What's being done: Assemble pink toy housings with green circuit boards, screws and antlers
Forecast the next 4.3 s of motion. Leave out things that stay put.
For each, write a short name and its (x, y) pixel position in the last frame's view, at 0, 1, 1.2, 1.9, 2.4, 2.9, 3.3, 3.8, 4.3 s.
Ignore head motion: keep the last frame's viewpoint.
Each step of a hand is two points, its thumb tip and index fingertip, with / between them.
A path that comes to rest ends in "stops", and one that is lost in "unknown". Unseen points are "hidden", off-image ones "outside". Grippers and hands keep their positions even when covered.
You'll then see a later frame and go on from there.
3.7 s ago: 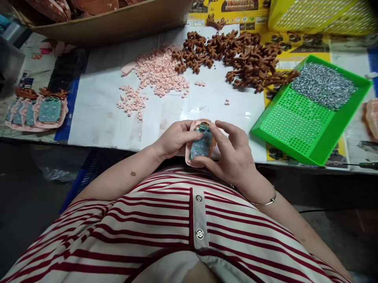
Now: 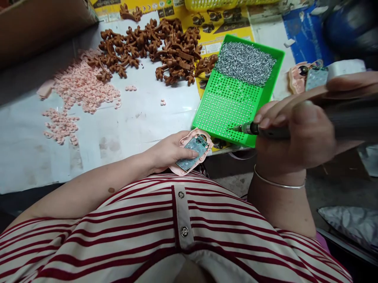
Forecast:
pink toy housing with green circuit board: (192, 153) (191, 153) (191, 154) (191, 153) (203, 156) (205, 161) (201, 162) (203, 165) (197, 162)
left hand: (205, 157)/(205, 144) (202, 159)/(204, 146) (201, 158)/(203, 147) (201, 158)/(204, 147) (185, 161)/(213, 141) (183, 169)/(208, 146) (179, 170)/(201, 149) (185, 172)/(205, 149) (176, 169)/(197, 150)

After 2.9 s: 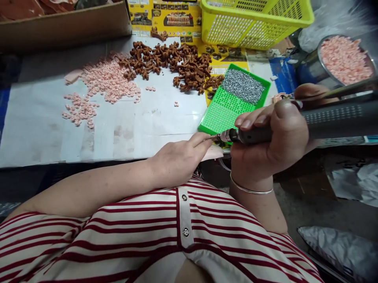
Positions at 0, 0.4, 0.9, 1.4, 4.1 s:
pink toy housing with green circuit board: (210, 153) (206, 154) (208, 157) (202, 155) (187, 155)
electric screwdriver: (307, 126) (310, 132) (298, 132) (306, 139) hidden
left hand: (191, 158)/(214, 142) (187, 160)/(207, 144) (192, 161)/(211, 145) (183, 160)/(202, 146) (197, 159)/(200, 153)
right hand: (281, 101)/(295, 96) (282, 104)/(300, 100) (271, 107)/(291, 99) (283, 104)/(282, 83) unknown

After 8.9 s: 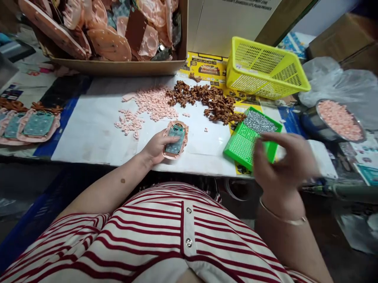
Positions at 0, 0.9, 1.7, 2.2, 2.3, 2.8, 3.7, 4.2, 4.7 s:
pink toy housing with green circuit board: (175, 140) (164, 132) (170, 136) (174, 139) (173, 138) (175, 145) (174, 142) (124, 133) (108, 134)
brown plastic antlers: hidden (190, 112) (189, 117) (183, 120) (182, 120) (185, 129) (183, 125) (128, 111) (111, 109)
left hand: (182, 139)/(184, 134) (169, 128)/(172, 124) (177, 132)/(177, 128) (182, 136)/(181, 132) (180, 137)/(181, 133) (184, 144)/(184, 139) (179, 139)/(182, 136) (130, 131)/(123, 119) (115, 131)/(104, 115)

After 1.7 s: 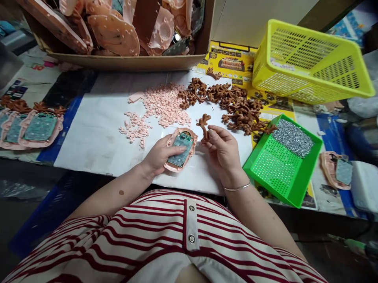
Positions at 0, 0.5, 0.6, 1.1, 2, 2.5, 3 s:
pink toy housing with green circuit board: (180, 150) (184, 153) (183, 153) (185, 160) (184, 157) (128, 144) (109, 146)
brown plastic antlers: (204, 128) (197, 131) (196, 131) (198, 142) (196, 137) (132, 120) (113, 118)
left hand: (189, 148)/(189, 139) (194, 152)/(193, 144) (192, 153)/(193, 145) (196, 162)/(196, 153) (191, 156)/(194, 149) (134, 144)/(127, 127) (116, 145)/(105, 124)
right hand: (208, 132)/(208, 128) (200, 135)/(203, 131) (199, 135)/(202, 132) (199, 137)/(197, 132) (202, 136)/(196, 133) (204, 137)/(200, 134) (178, 148)/(178, 138)

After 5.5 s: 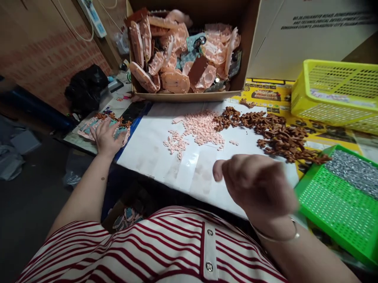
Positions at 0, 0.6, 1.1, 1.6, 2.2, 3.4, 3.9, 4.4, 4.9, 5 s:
empty pink toy housing: hidden hidden (179, 7) (209, 102) (195, 113) (197, 115) (205, 117) (213, 121) (233, 157) (233, 157)
green and brown circuit board with wired speaker: hidden hidden (198, 58) (221, 139) (216, 142) (224, 132) (232, 132) (225, 149) (247, 164) (246, 165)
left hand: (128, 130)/(122, 124) (172, 84)/(180, 78) (185, 7)/(167, 9) (210, 102)/(210, 96) (191, 110)/(202, 99) (204, 110)/(199, 100) (217, 123)/(207, 106) (224, 130)/(215, 116) (245, 146)/(246, 138) (244, 145)/(246, 138)
right hand: (274, 186)/(244, 203) (222, 145)/(213, 159) (224, 143)/(213, 157) (206, 164)/(202, 146) (204, 166)/(202, 154) (231, 141)/(226, 139) (239, 143)/(239, 139) (247, 146)/(243, 137) stops

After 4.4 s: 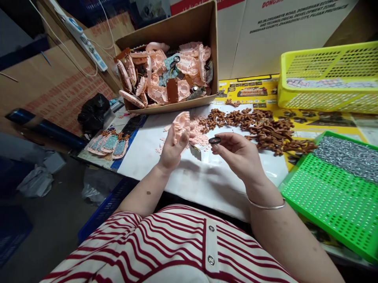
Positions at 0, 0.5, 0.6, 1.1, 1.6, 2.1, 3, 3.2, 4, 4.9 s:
empty pink toy housing: (181, 127) (203, 157) (203, 156) (202, 155) (201, 157) (197, 162) (189, 169) (192, 168) (195, 170) (193, 165)
green and brown circuit board with wired speaker: (197, 150) (216, 162) (216, 163) (215, 164) (216, 166) (210, 169) (214, 147) stops
left hand: (185, 134)/(186, 122) (205, 146)/(219, 138) (204, 145)/(219, 138) (192, 139)/(217, 141) (193, 135)/(216, 139) (208, 144)/(206, 145) (200, 152)/(199, 157) (198, 149)/(204, 157) (207, 158)/(206, 156) (203, 153)/(198, 153)
right hand: (212, 146)/(214, 138) (213, 145)/(211, 138) (214, 145)/(211, 138) (213, 143)/(214, 141) (209, 144)/(210, 144) (204, 150)/(203, 147) (212, 144)/(217, 133) (211, 142)/(216, 136) (214, 140)/(218, 127) (211, 146)/(216, 142)

